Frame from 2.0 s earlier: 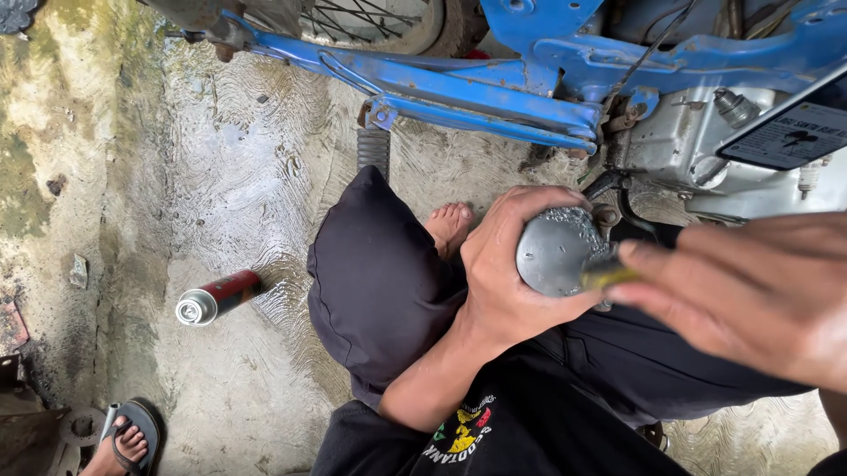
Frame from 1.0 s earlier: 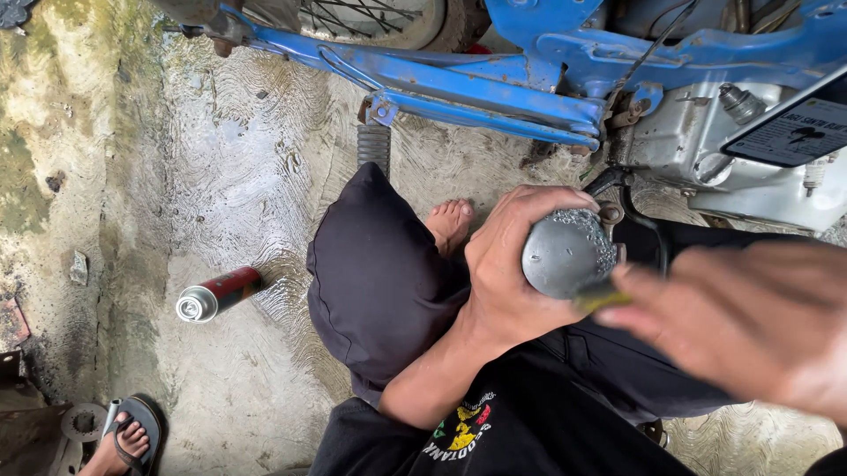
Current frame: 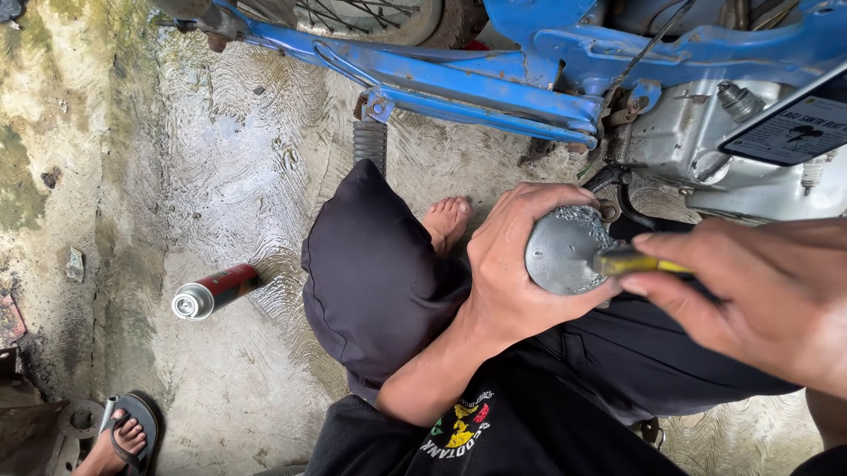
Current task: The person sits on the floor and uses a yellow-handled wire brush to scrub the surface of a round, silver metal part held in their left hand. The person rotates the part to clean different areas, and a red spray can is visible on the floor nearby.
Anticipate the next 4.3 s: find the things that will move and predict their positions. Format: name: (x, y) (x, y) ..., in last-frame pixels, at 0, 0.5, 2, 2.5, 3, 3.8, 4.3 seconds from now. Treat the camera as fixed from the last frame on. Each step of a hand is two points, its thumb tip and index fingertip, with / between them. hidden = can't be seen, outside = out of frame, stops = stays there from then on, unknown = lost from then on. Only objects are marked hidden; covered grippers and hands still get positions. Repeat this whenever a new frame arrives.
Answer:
yellow-handled wire brush: (643, 264) (646, 261) (646, 273) (640, 295) (640, 279) (642, 286) (639, 286)
right hand: (628, 272)/(642, 238) (633, 281)/(647, 240) (631, 288)/(637, 246) (632, 313)/(638, 267) (628, 282)/(638, 249) (634, 292)/(638, 261) (630, 292)/(637, 262)

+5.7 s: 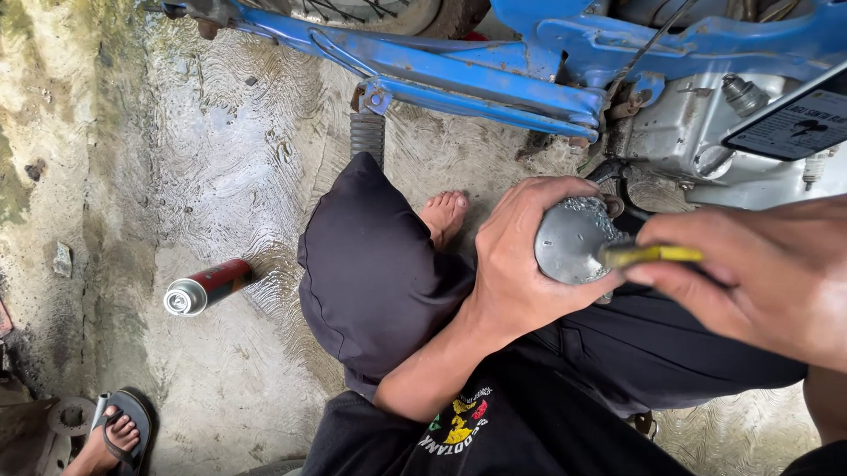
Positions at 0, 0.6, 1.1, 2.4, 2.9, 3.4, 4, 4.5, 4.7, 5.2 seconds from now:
round silver metal piston: (578, 241) (580, 246) (578, 245) (581, 246) (594, 260) (607, 262) (608, 263) (610, 265) stops
yellow-handled wire brush: (651, 254) (648, 273) (649, 271) (649, 281) (677, 238) (674, 231) (683, 230) (663, 233) (680, 240) (666, 239)
left hand: (627, 257)/(587, 192) (633, 268)/(590, 197) (632, 266)/(587, 198) (636, 277)/(594, 199) (644, 271)/(613, 210) (652, 267)/(601, 192) (645, 280)/(607, 186) (646, 282)/(609, 187) (646, 280)/(608, 187) (642, 285)/(615, 189)
right hand: (634, 262)/(645, 230) (635, 284)/(643, 252) (633, 284)/(647, 243) (636, 294)/(637, 263) (660, 257)/(660, 216) (645, 240)/(660, 214) (658, 242)/(663, 223) (636, 242)/(658, 217) (656, 251)/(667, 228) (639, 249)/(665, 226)

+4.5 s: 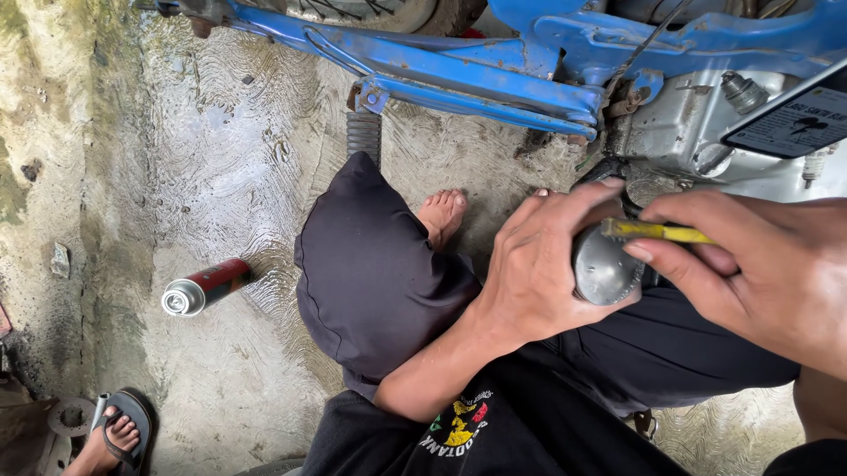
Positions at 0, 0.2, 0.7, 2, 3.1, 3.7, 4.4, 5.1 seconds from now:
round silver metal piston: (607, 264) (607, 264) (609, 269) (607, 276) (593, 271) (597, 274) (592, 277) (547, 260)
yellow-handled wire brush: (660, 231) (678, 238) (663, 238) (653, 252) (661, 254) (662, 247) (657, 252) (628, 262)
left hand: (644, 281)/(606, 185) (644, 279)/(605, 186) (640, 284)/(612, 187) (637, 271)/(617, 192) (632, 296)/(594, 185) (639, 292)/(600, 190) (633, 293)/(582, 190) (606, 268)/(527, 183)
right hand: (633, 241)/(655, 215) (654, 250)/(665, 226) (637, 248)/(663, 225) (626, 255)/(640, 228) (639, 261)/(654, 241) (637, 255)/(655, 235) (635, 257)/(650, 237) (617, 272)/(631, 233)

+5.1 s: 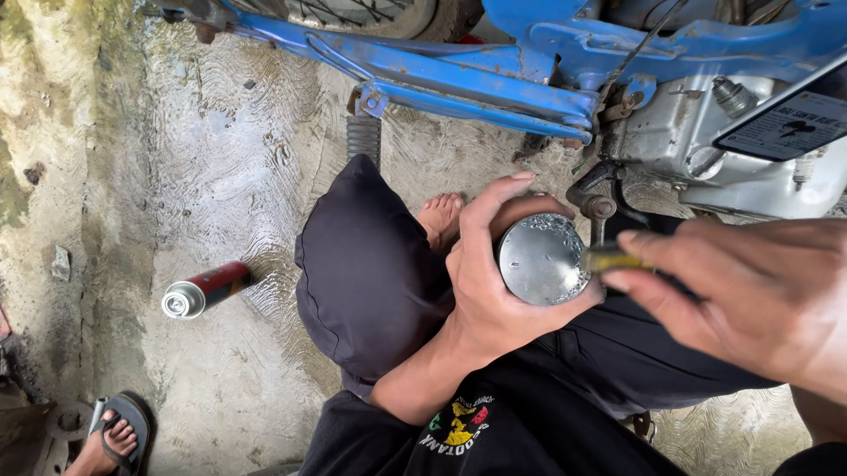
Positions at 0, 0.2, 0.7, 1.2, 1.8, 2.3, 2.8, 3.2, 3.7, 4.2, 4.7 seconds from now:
yellow-handled wire brush: (622, 262) (623, 268) (627, 268) (631, 265) (616, 266) (625, 258) (632, 254) (610, 278) (610, 279) (619, 260) (624, 257)
left hand: (600, 268)/(522, 184) (602, 277)/(528, 185) (602, 273)/(568, 204) (603, 270)/(554, 209) (596, 256)/(547, 205) (601, 267)/(557, 209) stops
right hand: (611, 272)/(625, 233) (611, 278)/(629, 238) (612, 279)/(634, 247) (607, 285)/(632, 250) (601, 284)/(625, 249) (601, 278)/(632, 239) (603, 275)/(627, 238) (604, 292)/(629, 257) (604, 294)/(629, 260) (602, 280)/(630, 248) (603, 276)/(625, 242)

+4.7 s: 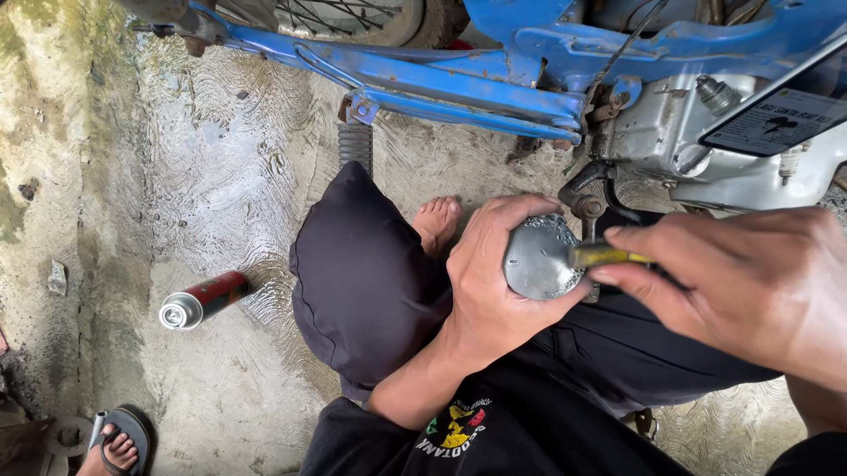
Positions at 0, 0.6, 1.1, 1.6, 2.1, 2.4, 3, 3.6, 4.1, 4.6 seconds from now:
round silver metal piston: (544, 257) (558, 262) (571, 258) (570, 257) (568, 260) (567, 260) (568, 259) (568, 259) (574, 269) (570, 312)
yellow-handled wire brush: (614, 255) (624, 283) (621, 307) (637, 271) (650, 258) (634, 281) (631, 288) (637, 268) (644, 282) (654, 327)
left hand: (594, 270)/(549, 211) (617, 273)/(568, 214) (615, 273)/(580, 210) (620, 264)/(583, 216) (616, 266)/(579, 218) (619, 273)/(579, 219) (613, 279)/(580, 218) (621, 268)/(580, 218) (627, 282)/(589, 223) (637, 338)/(591, 252)
right hand: (594, 275)/(615, 240) (612, 295)/(634, 261) (615, 321)/(630, 288) (621, 279)/(634, 253) (630, 273)/(637, 241) (619, 293)/(627, 255) (619, 306)/(623, 260) (618, 283)/(623, 244) (625, 299)/(628, 254) (640, 357)/(632, 291)

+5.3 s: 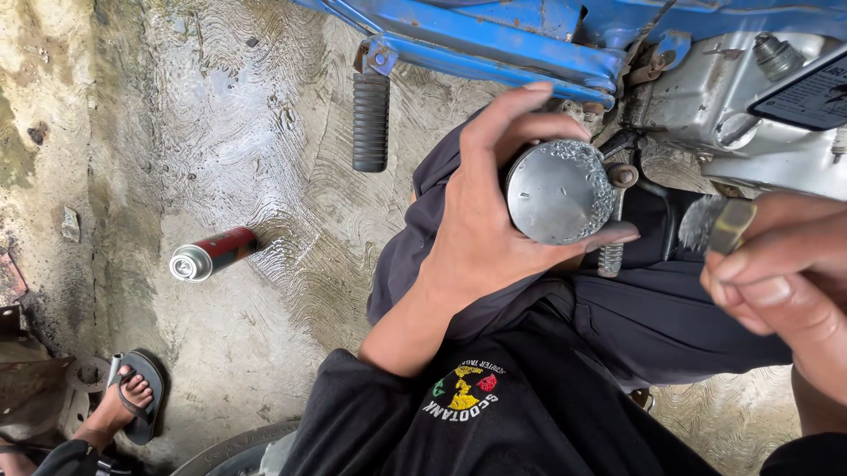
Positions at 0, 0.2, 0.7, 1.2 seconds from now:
yellow-handled wire brush: (727, 231) (678, 265) (679, 340) (571, 362)
left hand: (633, 239)/(537, 97) (604, 260)/(493, 104) (604, 396)/(593, 318) (544, 390)/(546, 342)
right hand: (724, 271)/(733, 302) (710, 322)/(664, 290) outside/(734, 302) (558, 473)/(631, 354)

